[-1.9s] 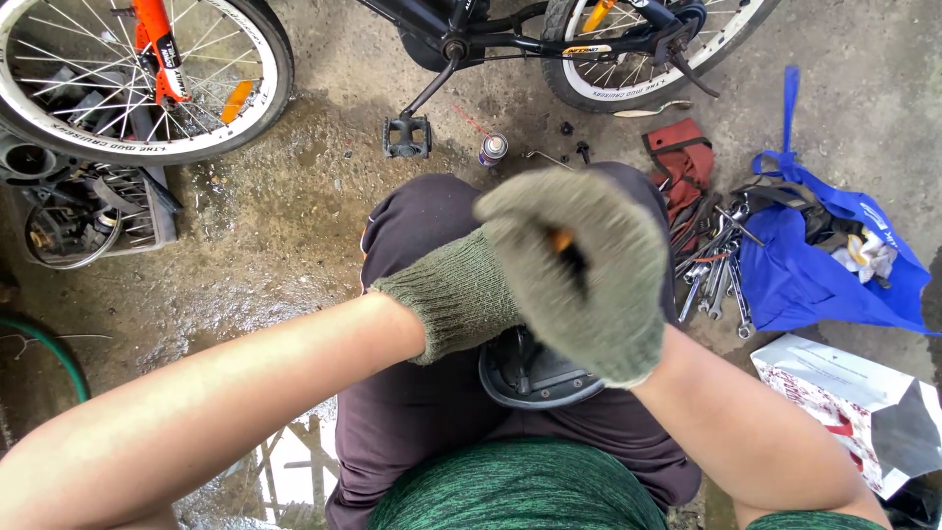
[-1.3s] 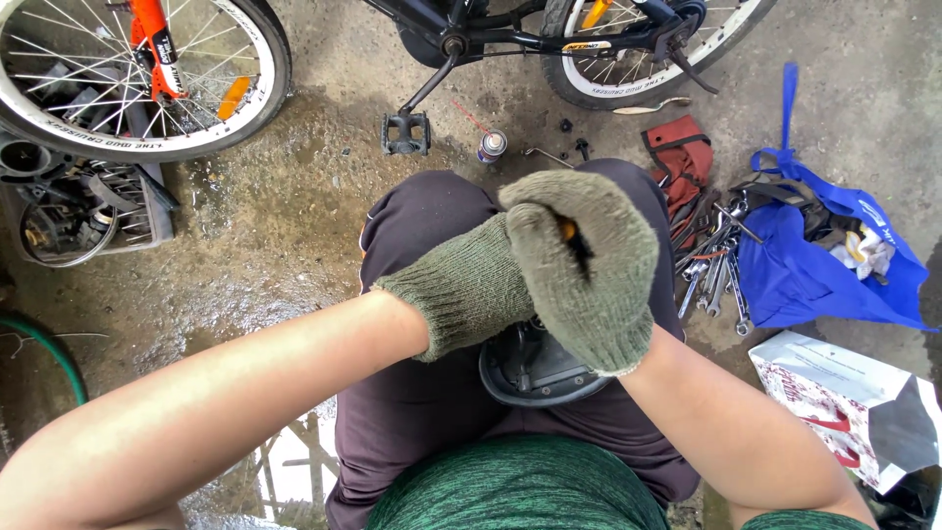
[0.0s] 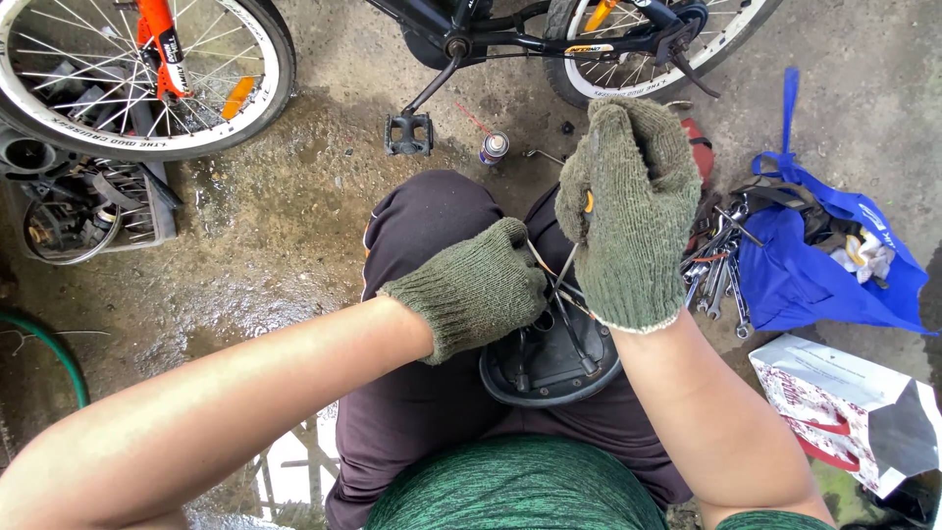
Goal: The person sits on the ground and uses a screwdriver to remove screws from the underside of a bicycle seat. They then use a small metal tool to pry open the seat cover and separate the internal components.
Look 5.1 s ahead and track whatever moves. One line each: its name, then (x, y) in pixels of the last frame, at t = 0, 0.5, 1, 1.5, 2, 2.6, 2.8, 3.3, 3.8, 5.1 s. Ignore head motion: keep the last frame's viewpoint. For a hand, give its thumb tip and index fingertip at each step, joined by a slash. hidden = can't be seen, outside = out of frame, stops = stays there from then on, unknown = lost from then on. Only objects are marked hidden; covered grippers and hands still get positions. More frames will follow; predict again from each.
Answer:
black bicycle seat: (546, 339) (546, 338) (546, 339) (539, 342) (540, 347) (542, 341) (545, 340) (532, 361) (547, 337) (549, 333)
orange and black screwdriver: (581, 230) (557, 146) (574, 208) (576, 217) (570, 234) (595, 130) (578, 123) (537, 198) (620, 207) (539, 236)
left hand: (525, 302)/(518, 299) (523, 299)/(519, 294) (522, 304)/(516, 300) (520, 308)/(516, 303) (522, 317)/(514, 310) (511, 319)/(513, 318) (510, 326)/(513, 323) (520, 322)/(523, 317) (524, 326)/(531, 316) (521, 309)/(518, 313)
right hand: (611, 113)/(597, 115) (507, 111)/(506, 103) (586, 95)/(581, 84) (587, 106)/(584, 100) (567, 102)/(561, 89) (551, 108)/(548, 90) (534, 102)/(529, 90) (465, 191)/(483, 158) (599, 63)/(588, 28) (594, 279)/(588, 243)

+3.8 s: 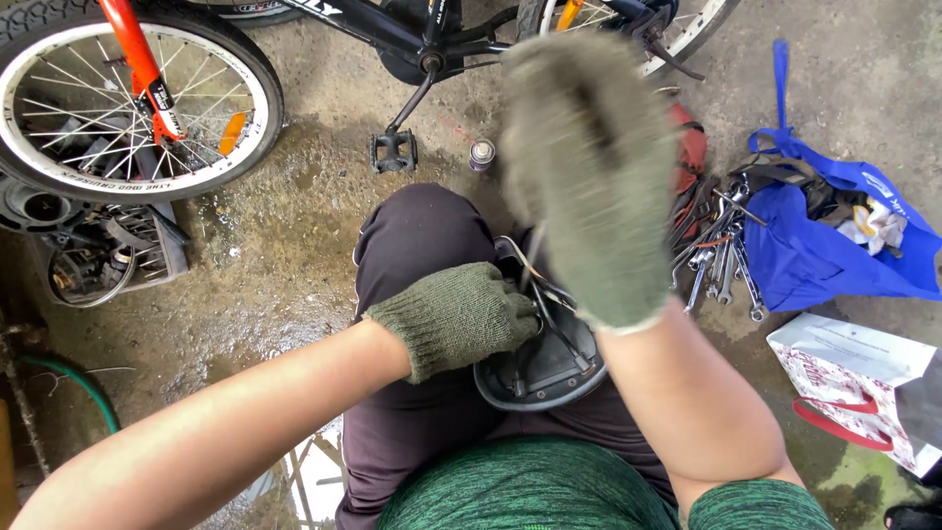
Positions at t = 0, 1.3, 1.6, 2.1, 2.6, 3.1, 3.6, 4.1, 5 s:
orange and black screwdriver: (540, 224) (507, 247) stops
round metal clamp washer: hidden (574, 277) (554, 286) (541, 292) (542, 297) hidden hidden hidden hidden
left hand: (514, 333)/(522, 323) (507, 317)/(505, 321) (506, 313)/(506, 321) (503, 315)/(510, 317) (500, 312)/(509, 317) (503, 317)/(507, 323) (508, 316)/(506, 325) stops
right hand: (524, 86)/(510, 54) (577, 282)/(570, 246) (550, 283)/(548, 258) (535, 288)/(531, 268) (542, 291)/(550, 285) (519, 290)/(547, 295) (530, 295)/(528, 279) (534, 297)/(533, 296) (534, 285)/(545, 300)

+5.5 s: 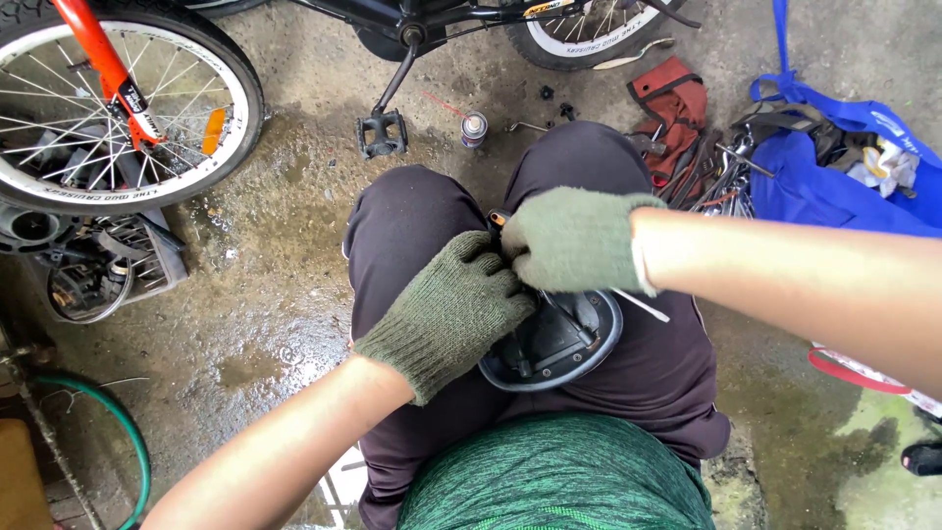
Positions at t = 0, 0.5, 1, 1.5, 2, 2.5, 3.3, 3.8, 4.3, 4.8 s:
black bicycle seat: (545, 321) (539, 326) (540, 328) (540, 329) (537, 329) (521, 329) (520, 328) (521, 314) (528, 312) (534, 316)
left hand: (512, 302)/(512, 307) (508, 300)/(506, 306) (506, 309)/(506, 310) (508, 306)/(503, 307) (509, 305)/(504, 308) (499, 324)/(521, 294) (498, 323)/(518, 298) (498, 322)/(509, 296) (497, 321)/(504, 320) (506, 319)/(509, 321)
right hand: (514, 271)/(516, 265) (544, 289)/(523, 278) (551, 287)/(533, 285) (548, 284)/(528, 281) (546, 294)/(526, 283) (558, 322)/(537, 302) (545, 316)/(501, 258) (536, 321)/(507, 266) (590, 319)/(564, 291) (483, 206)/(483, 176)

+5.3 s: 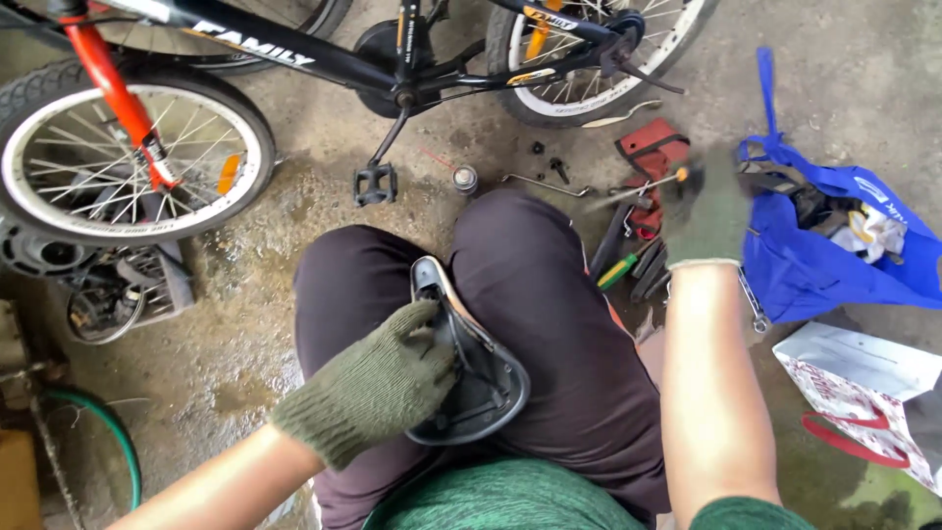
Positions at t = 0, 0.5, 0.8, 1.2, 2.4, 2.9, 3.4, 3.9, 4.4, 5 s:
orange and black screwdriver: (656, 184) (631, 217) (640, 220) stops
left hand: (432, 373)/(442, 367) (449, 368)/(453, 362) (450, 357)/(439, 345) (446, 356)/(445, 360) (449, 359)/(454, 360) (456, 363)/(450, 362) (453, 354)/(445, 364) (449, 350)/(448, 358) stops
right hand: (720, 150)/(712, 155) (650, 187)/(658, 166) (429, 309)/(443, 277) (442, 299)/(447, 282) (501, 347)/(501, 315) (495, 364)/(485, 338) (496, 368)/(475, 352) (493, 379)/(481, 363) (483, 374)/(476, 366) (494, 374)/(475, 327)

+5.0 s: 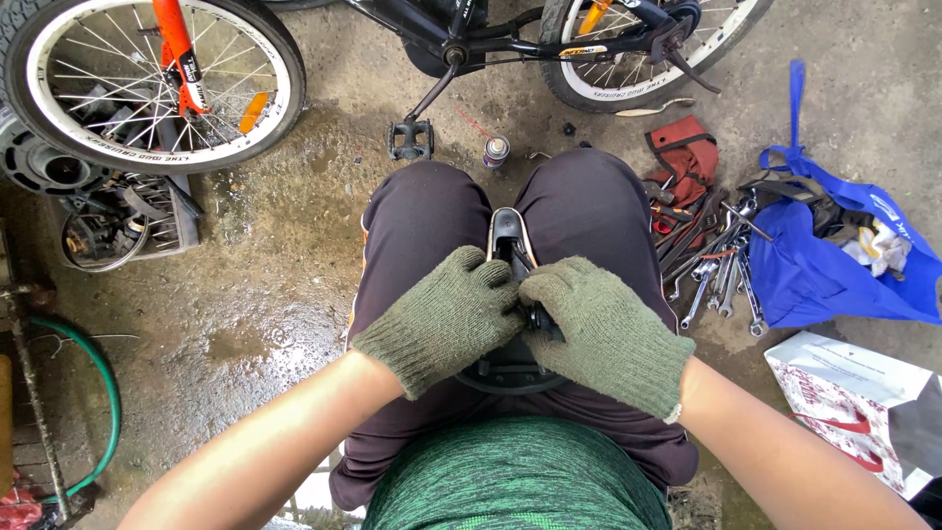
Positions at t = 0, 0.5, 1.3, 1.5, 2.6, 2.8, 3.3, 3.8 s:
black bicycle seat: (515, 321) (516, 319) (518, 318) (518, 316) (521, 315) (523, 314) (528, 305) (524, 293)
left hand: (498, 312)/(502, 316) (506, 312)/(499, 314) (508, 326)/(517, 317) (512, 328)/(520, 319) (530, 347)/(545, 264) (543, 348)/(534, 252) (537, 333)/(535, 250) (550, 326)/(531, 241)
right hand: (533, 338)/(521, 290) (532, 339)/(522, 315) (525, 340)/(520, 299) (527, 333)/(526, 300) (515, 342)/(533, 308) (520, 341)/(538, 310) (518, 332)/(534, 305) (524, 306)/(539, 300)

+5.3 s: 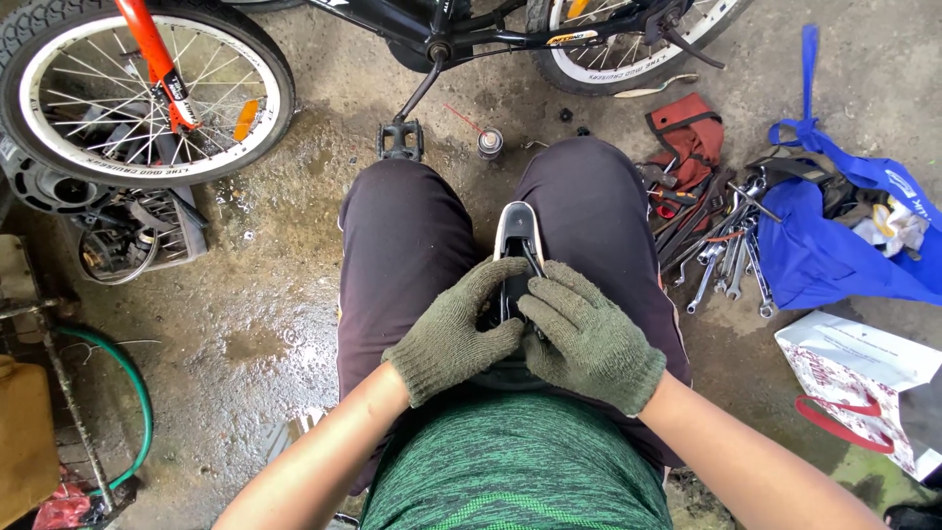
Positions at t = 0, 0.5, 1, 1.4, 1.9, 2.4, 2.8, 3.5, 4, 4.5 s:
left hand: (523, 329)/(528, 262) (515, 318)/(516, 251) (510, 311)/(518, 266) (515, 305)/(517, 267) (479, 314)/(501, 253) (480, 314)/(498, 256) (478, 326)/(491, 266) (473, 351)/(506, 298) (499, 336)/(510, 287) (495, 360)/(526, 282)
right hand: (523, 333)/(514, 297) (520, 318)/(513, 276) (522, 331)/(514, 293) (513, 319)/(520, 303) (512, 315)/(516, 297) (506, 316)/(515, 289) (493, 311)/(514, 307) (497, 323)/(506, 316) (502, 328)/(505, 320) (506, 334)/(500, 319)

